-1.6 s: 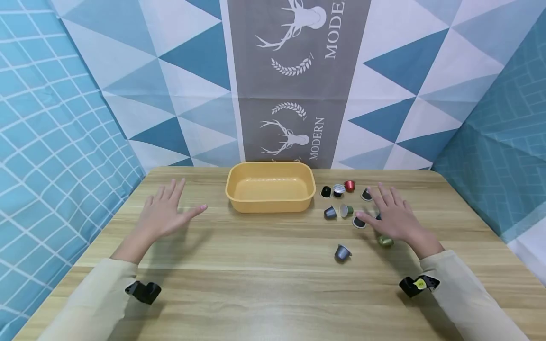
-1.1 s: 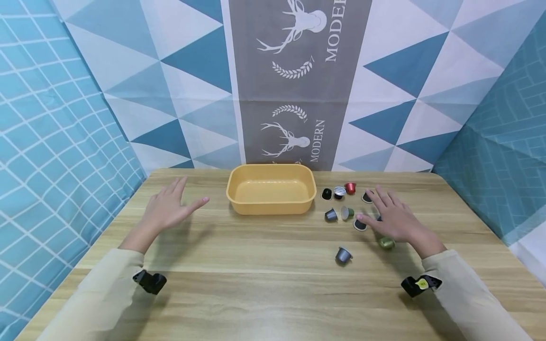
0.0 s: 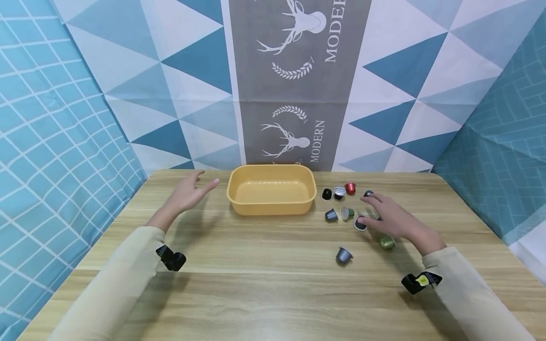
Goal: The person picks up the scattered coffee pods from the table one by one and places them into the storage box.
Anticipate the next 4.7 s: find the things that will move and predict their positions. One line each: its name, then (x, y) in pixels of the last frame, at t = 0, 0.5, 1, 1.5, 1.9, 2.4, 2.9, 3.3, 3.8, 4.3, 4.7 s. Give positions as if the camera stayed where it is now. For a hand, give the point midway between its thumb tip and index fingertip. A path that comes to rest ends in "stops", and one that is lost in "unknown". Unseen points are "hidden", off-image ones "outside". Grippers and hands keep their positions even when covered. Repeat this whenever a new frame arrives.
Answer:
yellow plastic storage box: (272, 190) (272, 190) (272, 190) (272, 190) (272, 190) (272, 190) (271, 192) (270, 195) (269, 198) (268, 202) (267, 204)
left hand: (204, 175) (211, 177) (220, 178) (225, 179) (226, 181) (226, 182) (226, 184) (223, 188) (222, 191) (220, 194) (219, 197)

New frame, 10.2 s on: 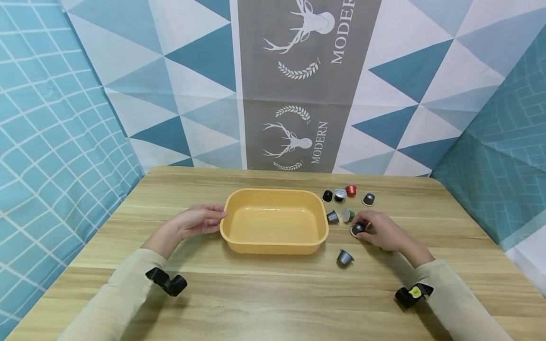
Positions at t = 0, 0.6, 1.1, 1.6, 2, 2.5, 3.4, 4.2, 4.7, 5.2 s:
dark coffee pod with silver rim: (357, 228) (354, 226) (354, 222) (352, 219) (350, 218) (348, 215) (340, 210) (331, 204) (324, 199) (316, 194)
right hand: (351, 232) (348, 229) (347, 224) (344, 220) (343, 219) (340, 217) (332, 212) (323, 206) (315, 201) (307, 195)

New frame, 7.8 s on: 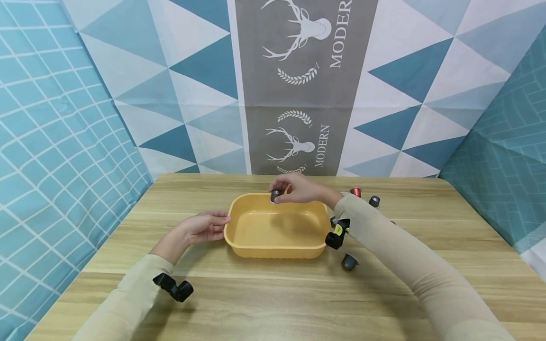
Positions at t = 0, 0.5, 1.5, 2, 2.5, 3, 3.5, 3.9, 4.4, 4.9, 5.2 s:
dark coffee pod with silver rim: (276, 196) (269, 201) (263, 208) (265, 211) (268, 213) (269, 217) stops
right hand: (268, 198) (261, 204) (256, 211) (257, 214) (261, 215) (263, 218) (263, 221) (260, 214) (256, 203) (260, 201) (267, 204)

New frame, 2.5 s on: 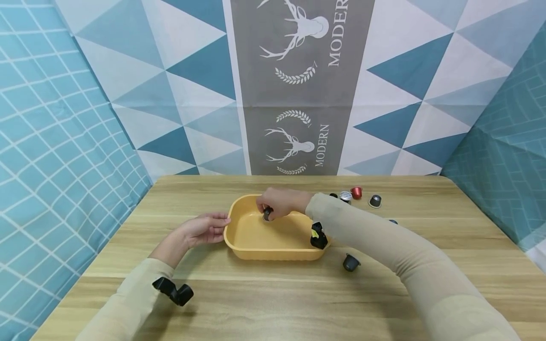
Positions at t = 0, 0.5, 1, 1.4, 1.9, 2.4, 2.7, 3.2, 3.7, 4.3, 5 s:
right hand: (261, 216) (263, 219) (262, 222) (259, 215) (256, 205) (259, 202) (266, 206) (278, 212) (292, 215) (315, 217) (339, 234)

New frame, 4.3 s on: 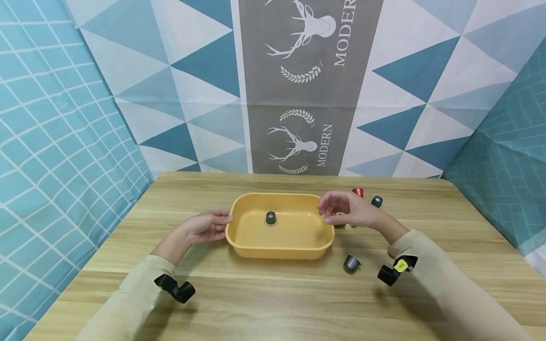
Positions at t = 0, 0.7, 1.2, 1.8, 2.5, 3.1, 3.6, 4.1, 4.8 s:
blue-gray coffee pod: (352, 263) (352, 263) (352, 263) (352, 263) (352, 264) (352, 262) (351, 256) (348, 247) (342, 236)
right hand: (318, 216) (342, 234) (348, 251) (348, 263) (349, 263) (348, 261) (347, 255) (345, 247) (339, 235)

